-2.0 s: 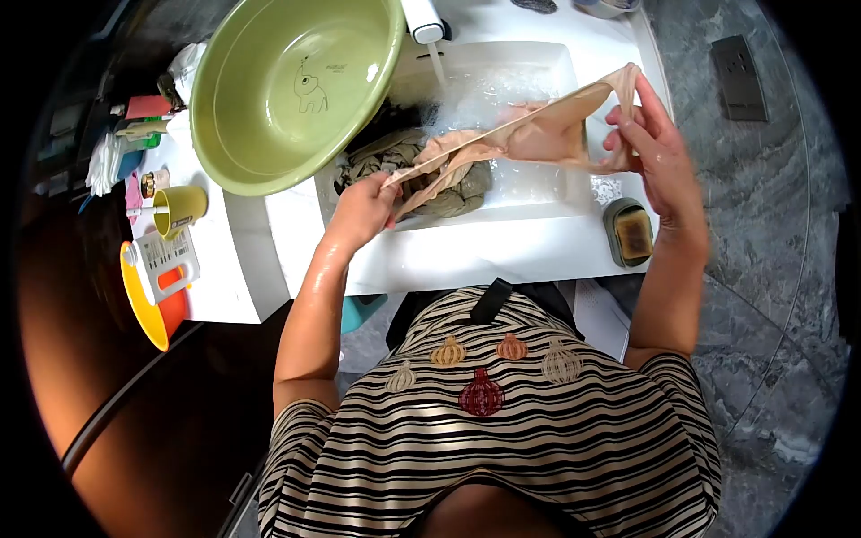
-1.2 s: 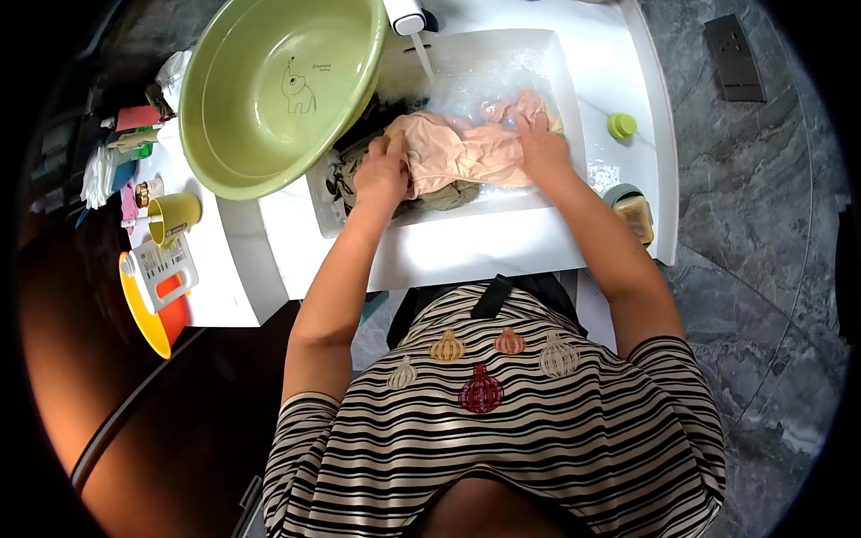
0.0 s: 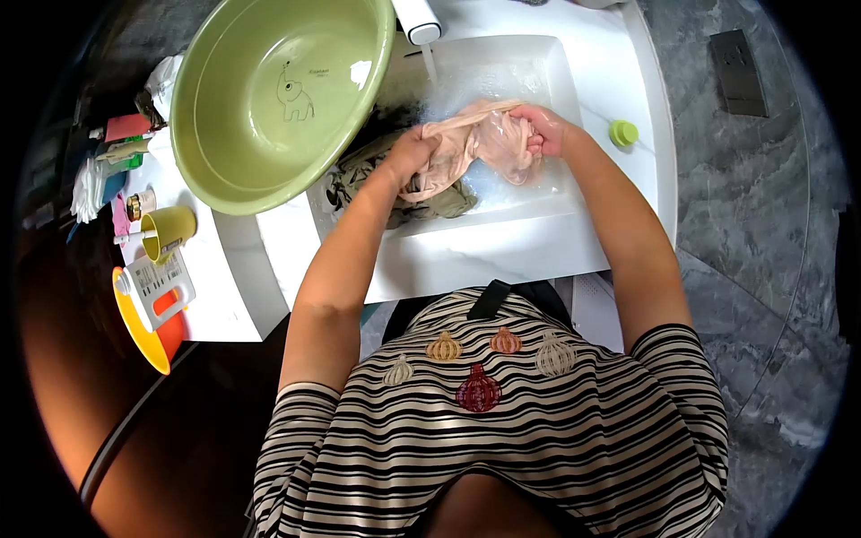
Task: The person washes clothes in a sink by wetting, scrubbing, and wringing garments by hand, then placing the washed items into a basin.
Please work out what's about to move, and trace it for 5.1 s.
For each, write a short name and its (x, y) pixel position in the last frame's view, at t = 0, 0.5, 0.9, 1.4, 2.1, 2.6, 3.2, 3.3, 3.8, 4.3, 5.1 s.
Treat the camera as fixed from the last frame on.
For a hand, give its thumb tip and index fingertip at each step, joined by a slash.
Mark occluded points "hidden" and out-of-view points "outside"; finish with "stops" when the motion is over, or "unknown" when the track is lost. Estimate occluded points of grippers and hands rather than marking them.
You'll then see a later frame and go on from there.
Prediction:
peach bra: (471, 145) (468, 174) (497, 152) (467, 168) (478, 178) (525, 150) (509, 134) (499, 142) (504, 138) (496, 130) (496, 151)
left hand: (436, 136)/(441, 132) (443, 133)/(470, 145) (441, 205)/(422, 207) (398, 183)/(384, 166) (370, 224)/(360, 213) (368, 188)/(373, 166) (512, 181)/(523, 157) (523, 174)/(533, 158) (462, 117)/(467, 89) (484, 151)/(478, 132) (486, 110)/(509, 122)
right hand: (510, 114)/(513, 126) (528, 205)/(534, 203) (553, 165)/(561, 146) (530, 109)/(535, 102) (599, 150)/(596, 141) (662, 104)/(664, 94) (533, 179)/(531, 161) (564, 153)/(555, 130) (529, 136)/(530, 125) (510, 157)/(512, 120) (490, 113)/(500, 109)

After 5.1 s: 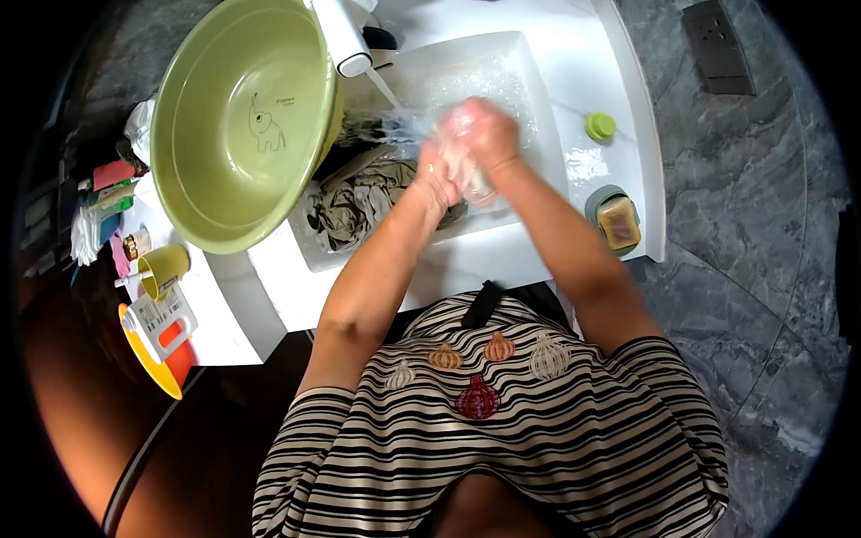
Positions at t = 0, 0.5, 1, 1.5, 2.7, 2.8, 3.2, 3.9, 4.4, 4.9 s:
peach bra: (464, 161) (462, 139) (422, 150) (453, 136) (424, 155) (444, 157) (446, 136) (437, 147) (479, 143) (456, 135)
left hand: (450, 120)/(474, 129) (449, 144)/(437, 129) (423, 117)/(451, 117) (433, 119)/(445, 116) (436, 124)/(454, 128) (435, 125)/(454, 129) (435, 157)/(417, 126) (434, 131)/(461, 141) (476, 162)/(513, 169) (407, 124)/(403, 121)
right hand: (454, 123)/(464, 117) (484, 156)/(487, 123) (402, 194)/(415, 175) (464, 106)/(484, 97) (420, 129)/(437, 126) (444, 110)/(460, 105) (482, 154)/(475, 135) (404, 166)/(414, 169) (430, 91)/(430, 57) (493, 149)/(489, 120)

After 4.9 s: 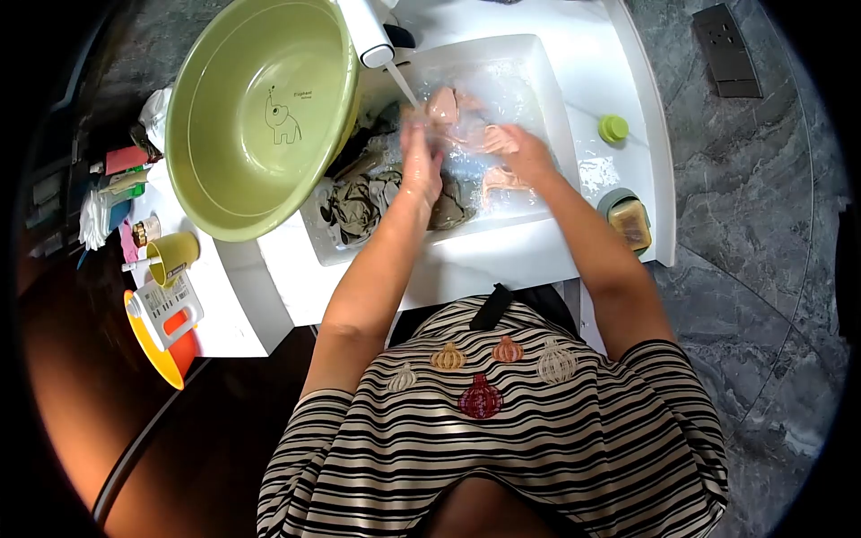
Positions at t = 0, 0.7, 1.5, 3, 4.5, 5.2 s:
peach bra: (471, 134) (455, 164) (468, 132) (456, 127) (466, 147) (478, 125)
left hand: (423, 120)/(419, 118) (460, 125)/(480, 121) (433, 113)/(439, 114) (401, 116)/(426, 114) (429, 113)/(470, 125) (436, 119)/(430, 110)
right hand: (507, 150)/(504, 121) (445, 143)/(458, 140) (488, 139)/(488, 118) (473, 143)/(475, 122) (435, 198)/(424, 184) (506, 121)/(519, 105)

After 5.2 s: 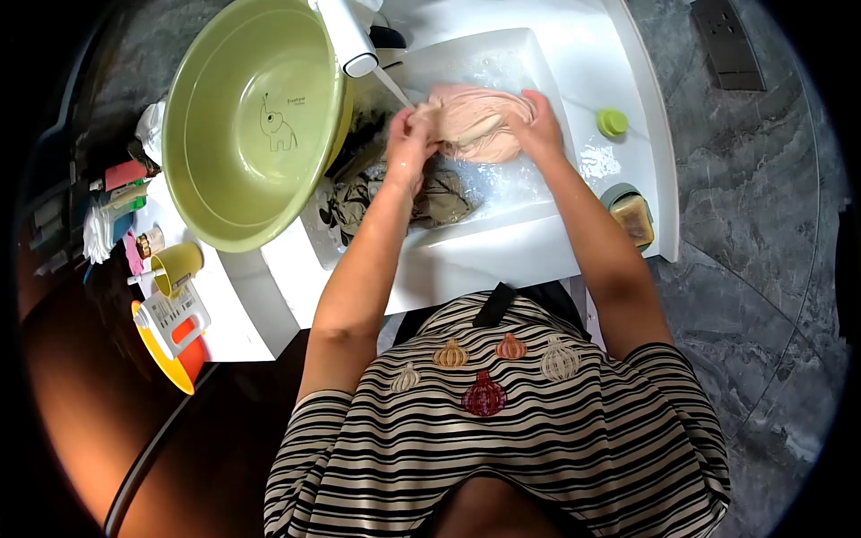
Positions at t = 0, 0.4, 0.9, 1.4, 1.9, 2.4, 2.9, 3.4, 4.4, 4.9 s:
peach bra: (474, 124) (468, 121) (435, 163) (479, 156) (466, 136) (532, 169) (383, 136) (251, 130) stops
olive green garment: (377, 202) (377, 202) (377, 202) (377, 202) (377, 202) (377, 202) (377, 202) (385, 210) (425, 195) (424, 181)
left hand: (431, 120)/(425, 111) (455, 146)/(439, 128) (410, 124)/(448, 134) (455, 156)/(493, 156) (427, 141)/(456, 135) (533, 211)/(530, 203) (470, 228)/(482, 225) (244, 190)/(215, 167) (402, 216)/(391, 214) (397, 220)/(398, 197)
right hand: (502, 118)/(515, 101) (503, 131)/(497, 113) (461, 240)/(455, 244) (525, 122)/(468, 122) (484, 156)/(491, 121) (458, 141)/(452, 151) (435, 154)/(439, 172) (445, 177)/(458, 155) (535, 167)/(540, 162) (444, 163)/(448, 123)

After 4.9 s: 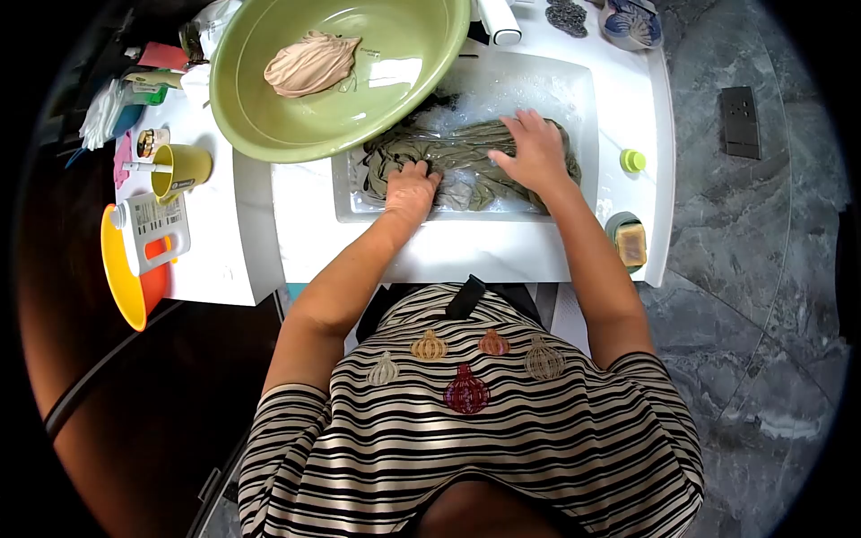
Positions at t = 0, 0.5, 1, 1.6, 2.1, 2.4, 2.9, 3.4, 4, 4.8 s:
olive green garment: (471, 161) (465, 168) (460, 182) (445, 167) (419, 165) (418, 164) (412, 153) stops
black garment with red and gray pattern: (430, 106) (432, 114) (486, 143) (565, 90) (544, 135) (533, 156) (539, 144) (540, 139) (526, 155) (516, 153)
left hand: (428, 192)/(434, 172) (446, 182)/(452, 158) (453, 180)/(448, 165) (517, 182)/(524, 163) (410, 182)/(405, 161) (388, 175)/(383, 148) (481, 172)/(486, 151) (486, 124)/(493, 132) (503, 132)/(525, 137) (435, 117)/(436, 121)
right hand: (498, 150)/(511, 118) (441, 113)/(448, 99) (518, 144)/(513, 142) (659, 60)/(646, 50) (597, 118)/(591, 116) (551, 190)/(572, 185) (505, 169)/(510, 154) (524, 162)/(514, 146) (528, 135)/(529, 135) (548, 2)/outside

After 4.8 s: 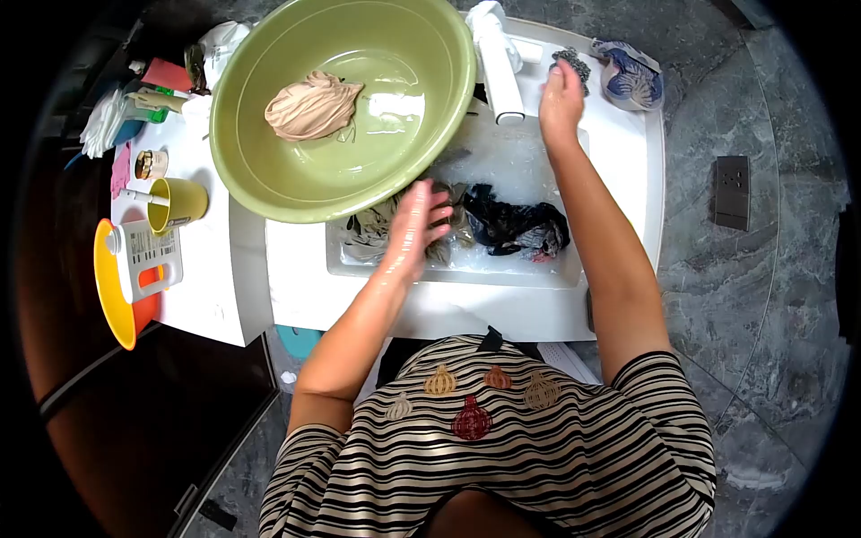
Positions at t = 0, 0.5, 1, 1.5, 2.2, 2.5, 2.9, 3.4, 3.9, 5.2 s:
black garment with red and gray pattern: (514, 225) (514, 225) (514, 225) (521, 215) (525, 227) (522, 209) (504, 212) (528, 229) (504, 207) (491, 206)
white swivel faucet: (500, 78) (437, 62) (424, 63) stops
left hand: (431, 189)/(432, 186) (368, 189)/(385, 190) (437, 228)/(444, 226) (468, 209)/(475, 198) (482, 182)/(506, 194) (496, 174)/(506, 180) (468, 189)/(472, 175) (486, 184)/(505, 190) (451, 162)/(469, 173) (436, 163)/(439, 166)
right hand: (555, 67)/(562, 57) (434, 110)/(423, 61) (506, 195)/(514, 174) (508, 212)/(527, 183) (491, 198)/(499, 204) (531, 170)/(524, 177) (515, 206)/(519, 194) (495, 195)/(497, 198) (516, 218)/(522, 191) (516, 219)/(520, 202)

